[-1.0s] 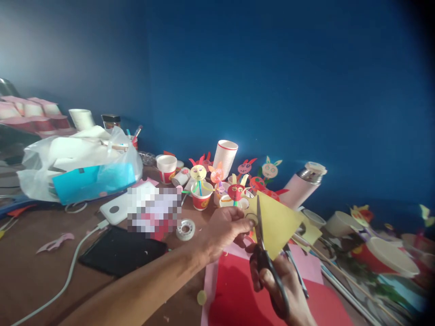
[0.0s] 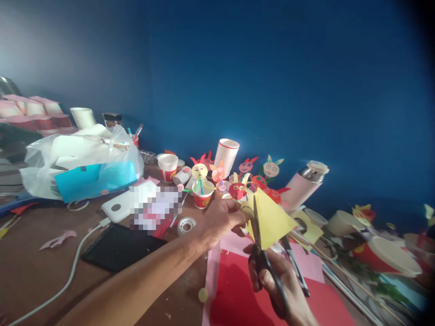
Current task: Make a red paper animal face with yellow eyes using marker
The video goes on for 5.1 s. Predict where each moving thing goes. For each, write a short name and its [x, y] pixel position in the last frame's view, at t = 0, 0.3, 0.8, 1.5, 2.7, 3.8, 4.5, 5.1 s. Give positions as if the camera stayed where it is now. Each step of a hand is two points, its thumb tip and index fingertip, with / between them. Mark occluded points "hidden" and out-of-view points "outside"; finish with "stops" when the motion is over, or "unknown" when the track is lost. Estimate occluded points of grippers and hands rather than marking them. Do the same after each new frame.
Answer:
yellow paper sheet: [271, 219] [261, 207] [256, 220] [261, 231] [261, 233] [266, 229] [264, 229] [259, 232]
left hand: [255, 217]/[245, 220] [248, 207]/[238, 212] [242, 210]/[230, 217] [244, 223]/[239, 225] [243, 224]/[238, 227] [256, 221]/[248, 224] [252, 215]/[248, 215] [248, 219]/[244, 224]

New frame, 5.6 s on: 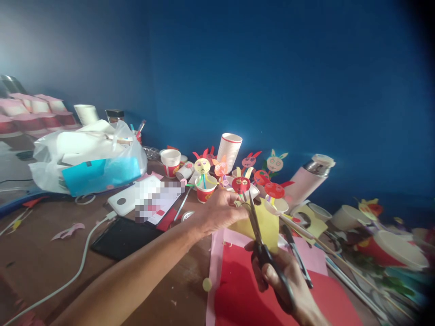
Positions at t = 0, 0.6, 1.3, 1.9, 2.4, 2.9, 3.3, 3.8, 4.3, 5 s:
left hand: [251, 214]/[245, 218] [252, 215]/[245, 219] [247, 215]/[242, 218] [246, 216]/[241, 217] [251, 216]/[242, 217] [263, 209]/[263, 209] [255, 211]/[255, 215] [252, 215]/[250, 218] [250, 216]/[249, 217] [258, 213]/[252, 214]
right hand: [260, 264]/[246, 252] [260, 265]/[252, 261] [261, 264]/[252, 260] [257, 266]/[252, 259] [255, 266]/[252, 258] [260, 261]/[250, 252] [262, 266]/[249, 254] [260, 267]/[248, 255] [259, 270]/[252, 259] [259, 266]/[250, 255]

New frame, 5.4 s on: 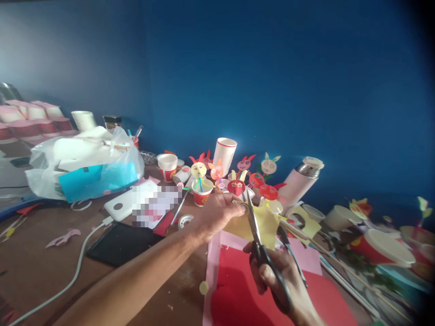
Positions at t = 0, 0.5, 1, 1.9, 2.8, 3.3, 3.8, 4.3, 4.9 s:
yellow paper sheet: [258, 225] [252, 226] [248, 229] [244, 233] [247, 229] [244, 231] stops
left hand: [249, 209]/[246, 212] [247, 213]/[244, 218] [245, 216]/[238, 219] [243, 217]/[235, 222] [253, 217]/[245, 219] [247, 218]/[241, 221] [243, 220]/[230, 220] [242, 220]/[228, 219] [246, 219]/[239, 222]

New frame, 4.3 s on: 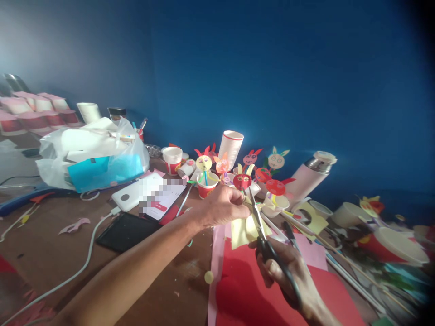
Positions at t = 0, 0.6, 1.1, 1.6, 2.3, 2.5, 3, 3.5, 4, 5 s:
yellow paper sheet: [249, 226] [250, 226] [252, 224] [249, 224] [248, 226] [248, 227] [249, 226] [256, 220] [253, 223] [250, 226]
left hand: [249, 213]/[235, 212] [253, 212]/[246, 215] [258, 211]/[250, 214] [255, 214]/[246, 216] [250, 215]/[239, 216] [249, 216]/[240, 217] [251, 215]/[243, 217] [262, 211]/[255, 211] [253, 213]/[247, 214] [248, 217]/[240, 218]

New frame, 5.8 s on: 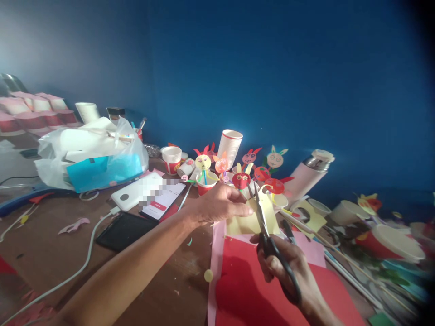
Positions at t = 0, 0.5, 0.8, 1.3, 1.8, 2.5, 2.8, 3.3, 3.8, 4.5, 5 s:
yellow paper sheet: [254, 218] [254, 219] [251, 220] [250, 223] [251, 222] [250, 220] [248, 220] [248, 222] [245, 225] [244, 227] [247, 224]
left hand: [254, 212]/[248, 214] [258, 210]/[254, 212] [253, 212]/[248, 213] [250, 213]/[242, 215] [252, 213]/[246, 218] [256, 209]/[246, 213] [252, 210]/[246, 214] [249, 212]/[246, 217] stops
right hand: [261, 256]/[250, 244] [262, 257]/[251, 244] [261, 260]/[250, 245] [260, 261]/[249, 248] [260, 258]/[251, 246] [263, 258]/[251, 246] [263, 261]/[249, 246] [262, 260]/[250, 248] [262, 263]/[252, 254] [259, 263]/[252, 254] [267, 255]/[258, 246]

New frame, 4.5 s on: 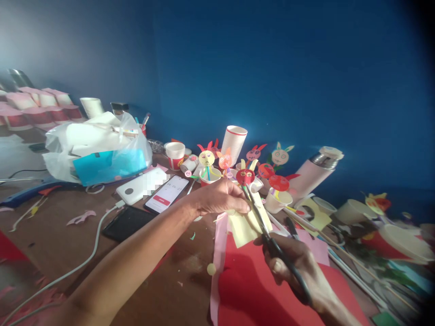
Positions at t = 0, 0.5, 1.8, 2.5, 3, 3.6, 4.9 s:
black-handled scissors: [266, 235] [275, 231] [334, 214] [276, 227] [256, 244] stops
yellow paper sheet: [248, 223] [251, 220] [272, 248] [271, 278] stops
small yellow paper cutout: hidden hidden hidden hidden [235, 224] [225, 229] [225, 232]
left hand: [249, 211]/[247, 214] [252, 210]/[248, 214] [284, 228]/[278, 232] [244, 223]/[243, 232] [237, 225]/[240, 234] [243, 239]/[241, 240] [242, 242]/[239, 247]
right hand: [263, 258]/[256, 249] [271, 251]/[261, 241] [317, 231]/[301, 212] [270, 241]/[264, 222] [254, 269]/[248, 241] [260, 276]/[256, 241] [259, 279]/[256, 247]

